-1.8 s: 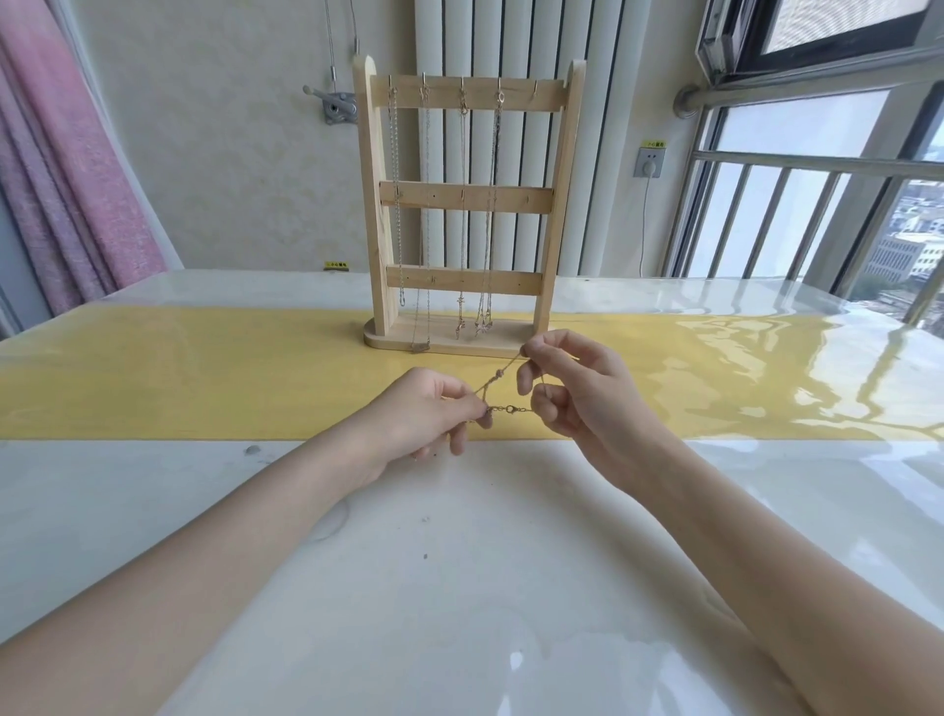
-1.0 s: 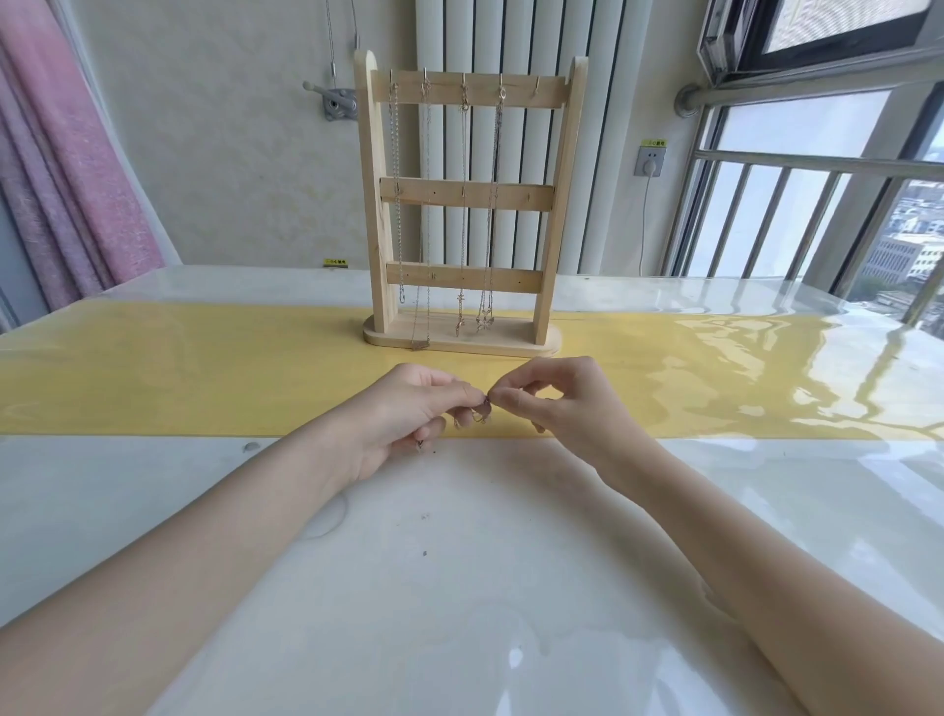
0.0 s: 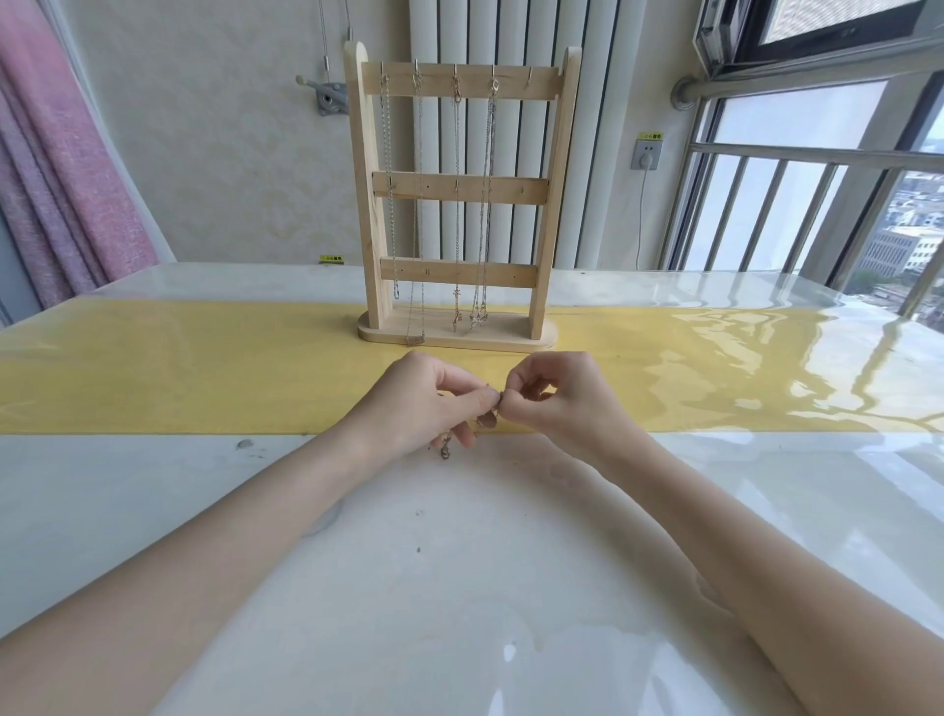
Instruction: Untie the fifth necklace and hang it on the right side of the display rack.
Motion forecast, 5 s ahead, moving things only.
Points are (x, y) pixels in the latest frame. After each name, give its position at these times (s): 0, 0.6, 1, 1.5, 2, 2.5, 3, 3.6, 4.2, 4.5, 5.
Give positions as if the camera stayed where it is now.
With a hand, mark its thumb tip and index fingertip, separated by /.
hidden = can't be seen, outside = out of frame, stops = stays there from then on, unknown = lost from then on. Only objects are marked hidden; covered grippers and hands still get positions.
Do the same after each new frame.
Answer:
thin metal chain necklace with pendant: (479, 421) (498, 427) (503, 428) (487, 410) (501, 405) (482, 401) (485, 407) (477, 431) (479, 418) (474, 416) (467, 444)
left hand: (493, 392)/(499, 412) (509, 381)/(506, 383) (515, 393)/(505, 406) (482, 355)/(474, 371) (483, 376)/(467, 387) (476, 352)/(475, 348) (472, 355)/(469, 348) (486, 371)/(488, 379) (489, 393)/(491, 396) (476, 375)/(476, 369) (485, 398)/(484, 375)
right hand: (500, 400)/(511, 408) (504, 374)/(514, 391) (507, 380)/(518, 389) (497, 387)/(509, 379) (541, 368)/(546, 370) (487, 383)/(508, 396) (490, 404)/(504, 418) (480, 447)/(490, 454) (524, 344)/(525, 372) (509, 352)/(512, 372) (482, 398)/(488, 406)

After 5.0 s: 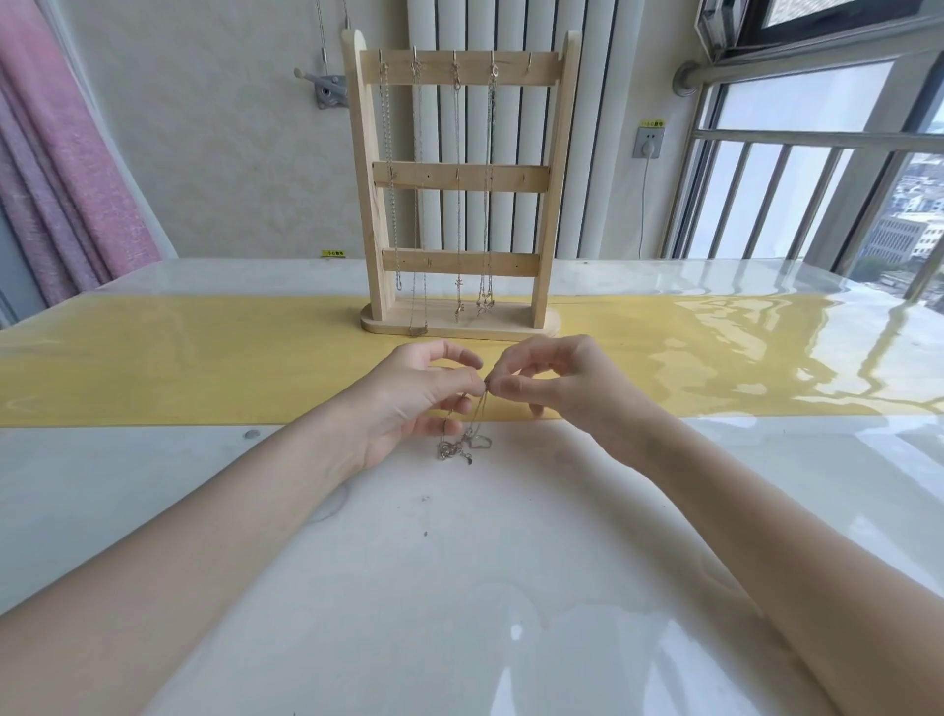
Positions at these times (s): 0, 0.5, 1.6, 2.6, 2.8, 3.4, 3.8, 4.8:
thin metal chain necklace with pendant: (472, 431) (471, 439) (477, 421) (475, 411) (474, 420) (477, 427) stops
left hand: (488, 386)/(488, 363) (493, 394)/(504, 389) (485, 368)/(474, 352) (498, 355)/(506, 365) (491, 350)/(498, 363) (493, 375)/(493, 375) (505, 375)/(490, 375) (502, 374)/(487, 376)
right hand: (485, 385)/(492, 393) (483, 396)/(490, 392) (496, 356)/(513, 341) (521, 333)/(535, 328) (516, 334)/(513, 342) (494, 379)/(504, 391) (502, 380)/(519, 381) (504, 386)/(513, 386)

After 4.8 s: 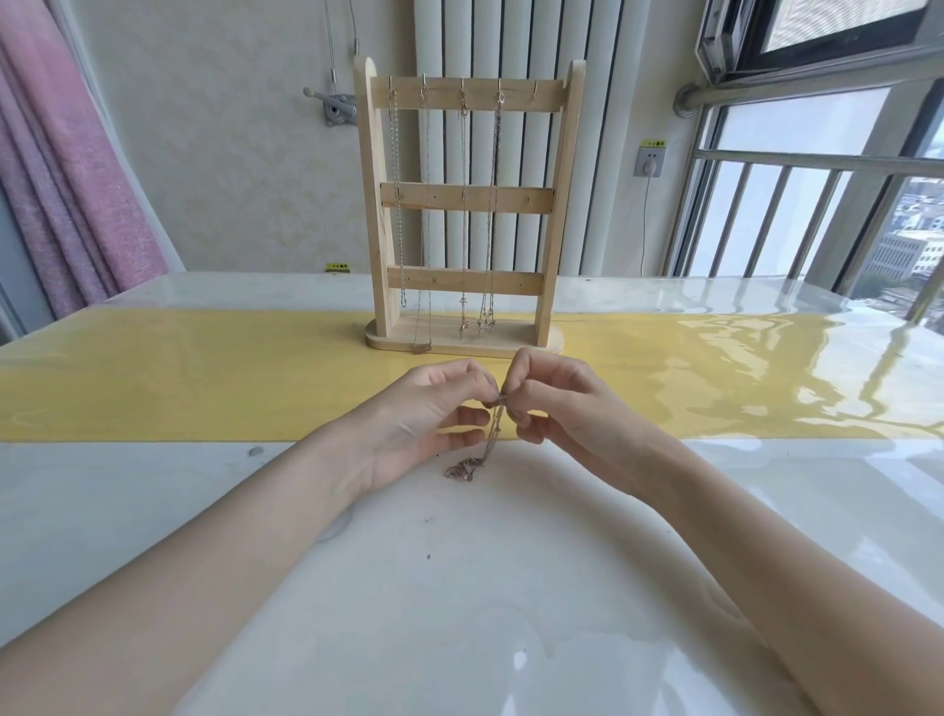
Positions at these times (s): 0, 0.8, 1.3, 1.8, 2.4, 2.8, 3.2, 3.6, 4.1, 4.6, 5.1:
left hand: (506, 394)/(491, 397) (491, 381)/(487, 390) (501, 435)/(499, 433) (498, 393)/(485, 386) (500, 393)/(481, 379) (505, 398)/(484, 373) (497, 388)/(477, 364) (487, 376)/(465, 351) (509, 392)/(497, 364) (506, 412)/(495, 385) (491, 376)/(496, 375)
right hand: (508, 407)/(517, 408) (493, 392)/(500, 402) (505, 421)/(508, 429) (499, 385)/(494, 401) (486, 408)/(491, 384) (493, 416)/(505, 388) (511, 416)/(507, 396) (499, 389)/(498, 401) (501, 406)/(509, 408) (498, 412)/(503, 417) (507, 395)/(510, 403)

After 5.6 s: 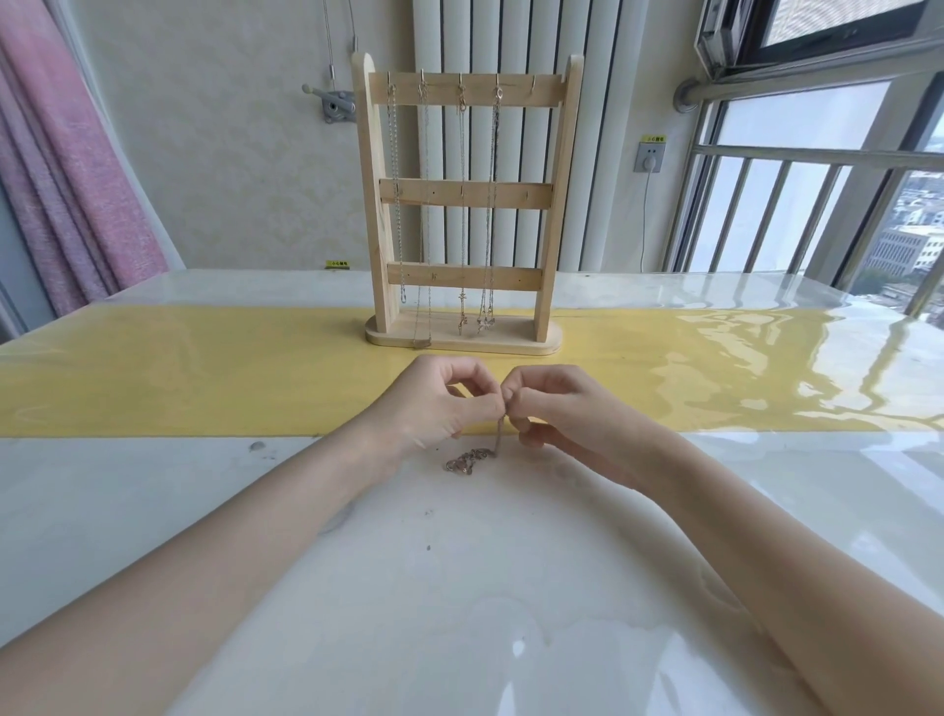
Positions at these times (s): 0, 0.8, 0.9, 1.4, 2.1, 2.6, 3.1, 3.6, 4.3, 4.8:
thin metal chain necklace with pendant: (484, 452) (479, 443) (481, 445) (498, 442) (494, 451) (482, 456) (483, 453) (484, 433) (487, 412) (491, 418)
left hand: (507, 401)/(501, 405) (491, 373)/(490, 378) (495, 378)/(494, 384) (499, 369)/(495, 370) (515, 394)/(510, 350) (505, 413)/(511, 369) (495, 399)/(502, 380) (496, 394)/(498, 399) (492, 356)/(485, 357) (490, 359)/(486, 357)
right hand: (500, 409)/(502, 413) (494, 385)/(498, 392) (494, 386)/(503, 397) (512, 384)/(523, 383) (514, 396)/(525, 401) (511, 414)/(487, 416) (506, 386)/(516, 397) (520, 368)/(531, 378) (519, 359)/(519, 366) (495, 388)/(518, 367)

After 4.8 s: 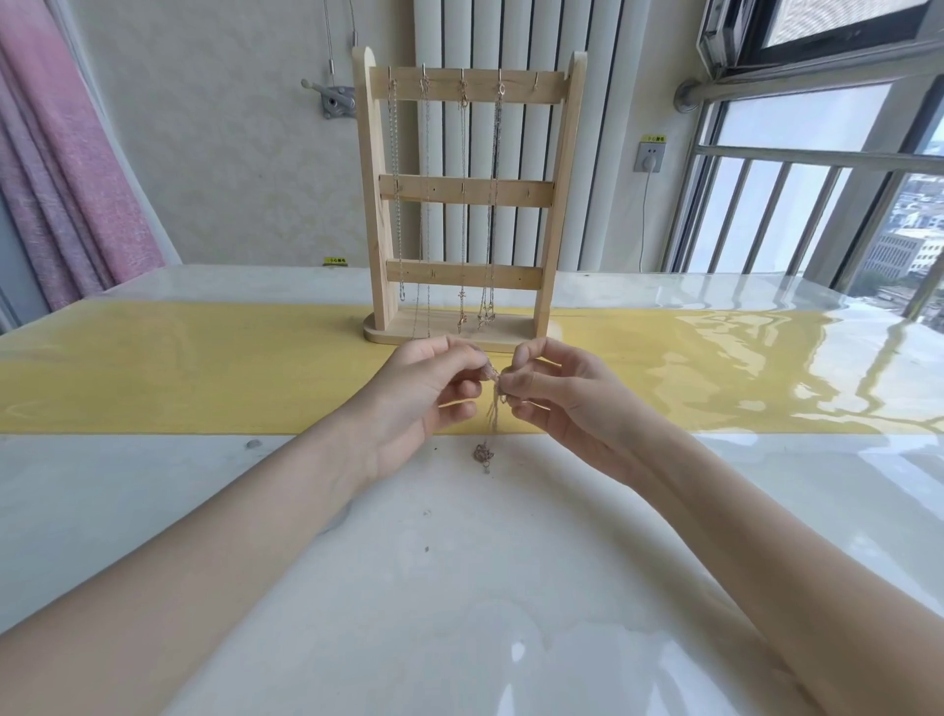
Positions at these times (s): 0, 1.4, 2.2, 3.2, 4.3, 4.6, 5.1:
thin metal chain necklace with pendant: (491, 418) (494, 416) (505, 420) (504, 398) (496, 401) (494, 401) (489, 414)
left hand: (491, 358)/(487, 356) (465, 341)/(456, 351) (510, 402)/(512, 405) (494, 390)/(493, 404) (492, 389)/(481, 384) (490, 385)/(477, 377) (493, 385)/(475, 375)
right hand: (495, 388)/(519, 367) (499, 404)/(501, 413) (496, 376)/(504, 379) (516, 378)/(513, 376) (511, 370)/(514, 372) (509, 371)/(514, 373) (490, 396)/(491, 406)

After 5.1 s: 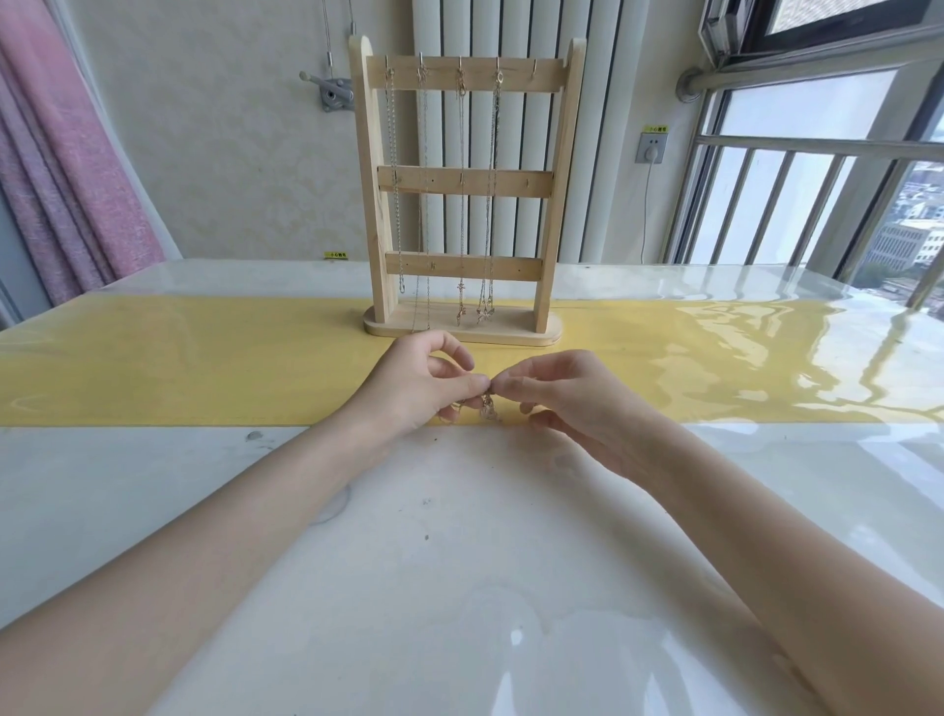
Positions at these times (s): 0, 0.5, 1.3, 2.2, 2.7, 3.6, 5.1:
thin metal chain necklace with pendant: (488, 404) (489, 406) (488, 419) (491, 370) (506, 373) (520, 401) (503, 418)
left hand: (492, 376)/(474, 366) (490, 374)/(478, 364) (503, 385)/(482, 376) (467, 371)/(487, 368) (494, 391)/(492, 384) (510, 376)/(515, 378) (510, 418)/(505, 418)
right hand: (488, 386)/(490, 396) (501, 393)/(514, 399) (482, 412)/(503, 416) (514, 363)/(525, 357) (516, 342)/(522, 334) (507, 352)/(506, 334) (497, 396)/(502, 400)

